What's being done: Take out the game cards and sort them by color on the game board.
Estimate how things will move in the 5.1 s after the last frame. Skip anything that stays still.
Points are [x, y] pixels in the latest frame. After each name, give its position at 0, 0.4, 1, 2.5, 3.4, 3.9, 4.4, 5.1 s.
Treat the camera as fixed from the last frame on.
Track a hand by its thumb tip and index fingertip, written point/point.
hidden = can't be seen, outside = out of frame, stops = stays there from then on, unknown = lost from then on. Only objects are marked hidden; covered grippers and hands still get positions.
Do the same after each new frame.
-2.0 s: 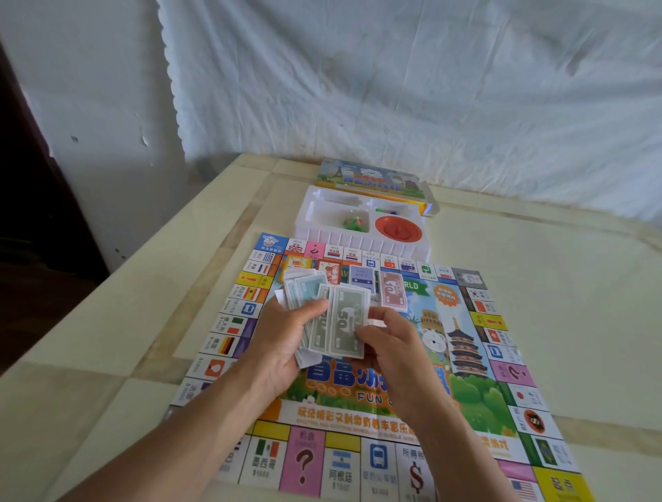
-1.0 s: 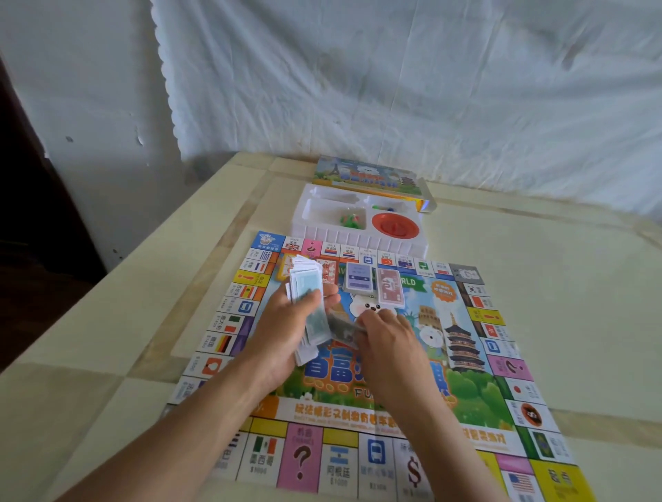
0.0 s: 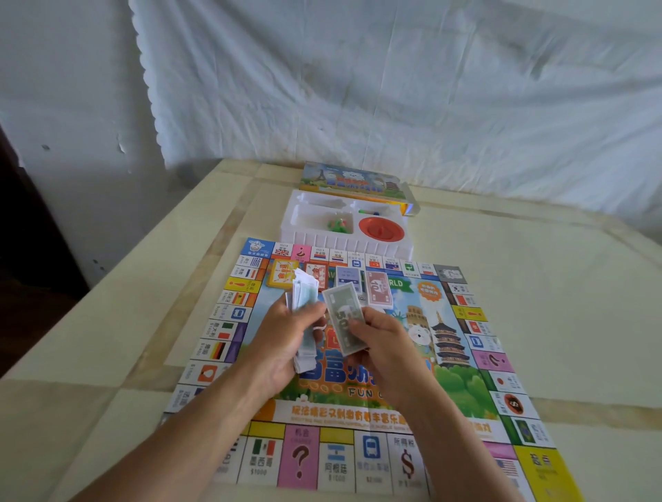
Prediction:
stack of mixed-color play money: [304, 319] [303, 307] [305, 323] [313, 324] [331, 323] [324, 315] [317, 323] [328, 325]
gray-green play money stack: [345, 319] [336, 320] [411, 290] [407, 294] stops
light blue play money stack: [305, 300] [305, 296] [308, 305] [320, 317] [354, 316] [365, 311] hidden hidden
left hand: [325, 306]/[326, 301] [331, 312]/[323, 293] [329, 317]/[327, 301] [319, 303]/[343, 301] [328, 299]/[353, 294] [311, 288]/[325, 281] [317, 287]/[341, 295] [320, 295]/[343, 287]
right hand: [349, 322]/[334, 328] [350, 311]/[346, 318] [421, 295]/[424, 295] [324, 319]/[334, 313] [342, 317]/[336, 299] [356, 312]/[350, 299] [322, 331]/[325, 281] [328, 321]/[320, 323]

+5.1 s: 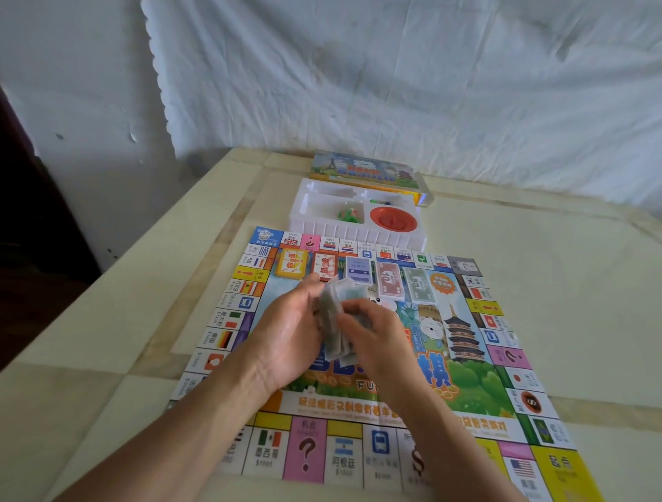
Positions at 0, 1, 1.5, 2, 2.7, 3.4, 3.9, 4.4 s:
stack of mixed-color play money: [337, 316] [337, 310] [336, 310] [335, 311] [330, 308] [329, 317] [330, 317] [324, 321]
left hand: [329, 284]/[353, 277] [320, 304]/[328, 283] [321, 304]/[328, 281] [344, 295]/[349, 282] [336, 279]/[347, 277] [339, 295]/[349, 290] [335, 293]/[350, 288] [350, 302]/[350, 294]
right hand: [337, 312]/[328, 313] [354, 311]/[343, 301] [351, 311]/[340, 301] [341, 308]/[336, 310] [317, 325]/[329, 271] [346, 312]/[342, 289] [360, 314]/[350, 283] [336, 318]/[339, 294]

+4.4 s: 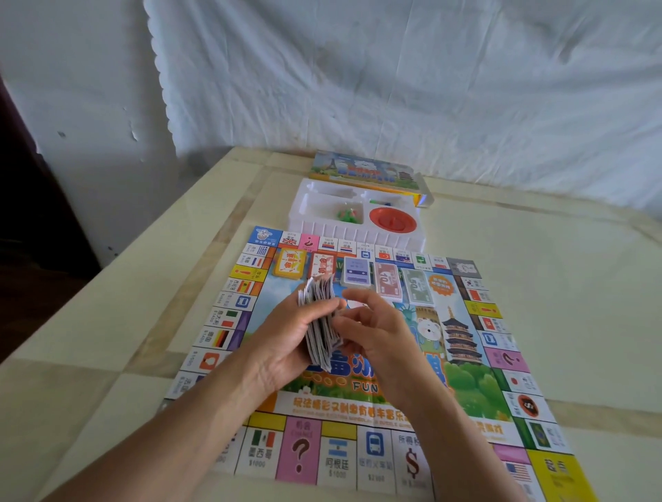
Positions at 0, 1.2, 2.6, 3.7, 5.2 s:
light blue play money stack: hidden hidden hidden [329, 319] [344, 312]
left hand: [346, 303]/[347, 294] [333, 293]/[349, 284] [333, 302]/[342, 281] [341, 300]/[342, 274] [331, 288]/[360, 289]
right hand: [333, 318]/[336, 295] [346, 315]/[338, 298] [344, 309]/[338, 298] [334, 320]/[336, 288] [343, 319]/[347, 309]

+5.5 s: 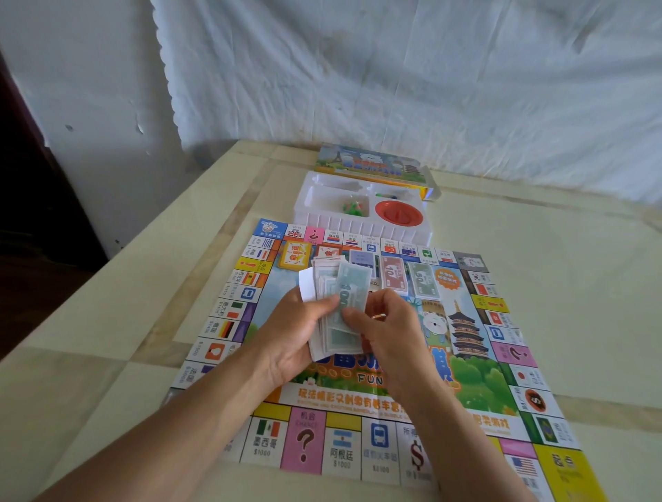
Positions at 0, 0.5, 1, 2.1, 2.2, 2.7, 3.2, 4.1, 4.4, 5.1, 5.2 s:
stack of mixed-color play money: [327, 309] [321, 307] [315, 306] [311, 301] [310, 301] [307, 303] [304, 302] [300, 299] [299, 300] [311, 303] [310, 302]
light blue play money stack: [349, 306] [356, 307] [360, 306] [358, 306] [357, 305] [357, 304] [356, 303] [366, 301] [390, 294] [360, 306] [363, 304]
left hand: [342, 298]/[353, 279] [342, 295]/[344, 279] [336, 292]/[345, 277] [339, 297]/[336, 277] [339, 299]/[336, 278] [339, 300]/[342, 282] [341, 298]/[343, 283] [335, 294]/[333, 275] [330, 290]/[324, 275] [337, 293]/[342, 280] [331, 289]/[336, 276]
right hand: [344, 306]/[354, 307] [349, 310]/[347, 293] [355, 307]/[349, 294] [354, 305]/[348, 289] [352, 305]/[346, 288] [354, 301]/[347, 285] [352, 300]/[347, 283] [366, 302]/[364, 283] [380, 296]/[378, 276] [354, 307]/[345, 294] [366, 305]/[354, 293]

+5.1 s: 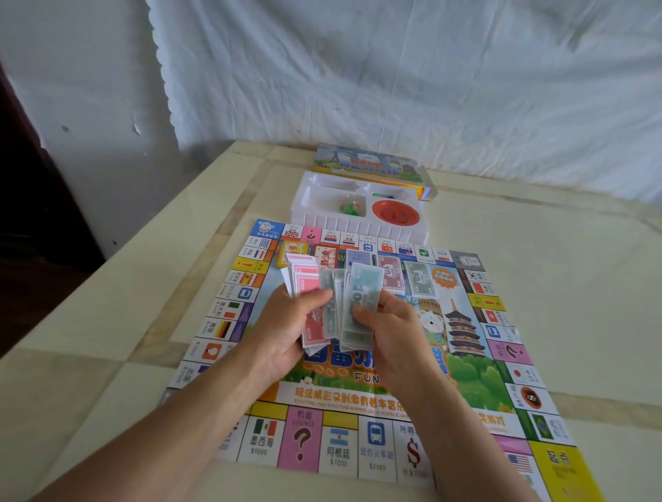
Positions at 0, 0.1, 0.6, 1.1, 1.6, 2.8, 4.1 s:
light blue play money stack: [357, 305] [359, 303] [345, 319] [343, 317] [342, 320] [345, 308] [451, 281]
left hand: [334, 292]/[338, 279] [328, 288]/[333, 276] [322, 280]/[327, 269] [317, 283]/[324, 269] [318, 284]/[327, 270] [344, 298]/[340, 277] [341, 302]/[343, 285]
right hand: [350, 306]/[342, 293] [362, 304]/[351, 292] [354, 326]/[346, 307] [361, 329]/[342, 308] [358, 324]/[342, 317] [357, 302]/[352, 303] [470, 280]/[467, 278]

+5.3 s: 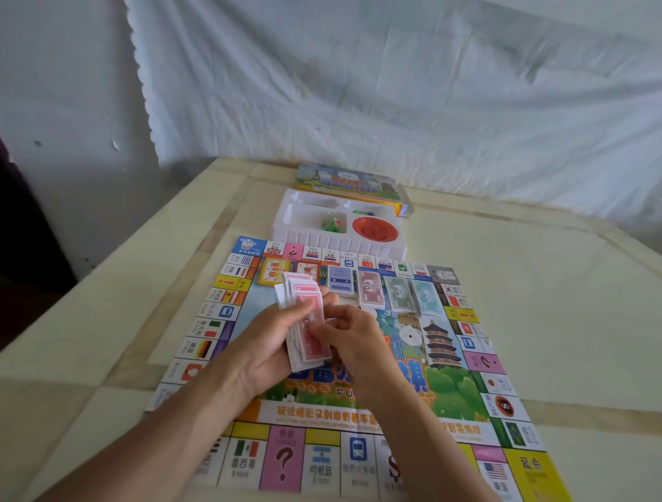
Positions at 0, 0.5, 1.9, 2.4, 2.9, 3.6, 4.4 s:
stack of mixed-color play money: [305, 321] [318, 315] [318, 314] [318, 318] [320, 314] [313, 310] [317, 309]
left hand: [319, 301]/[335, 295] [313, 292]/[338, 291] [312, 305]/[314, 293] [320, 309]/[322, 294] [290, 280]/[306, 273] [307, 281]/[325, 279] [306, 307]/[314, 291]
right hand: [307, 320]/[313, 313] [328, 314]/[324, 310] [342, 313]/[332, 307] [335, 311]/[321, 304] [352, 304]/[342, 264] [305, 314]/[309, 336] [335, 303]/[318, 311]

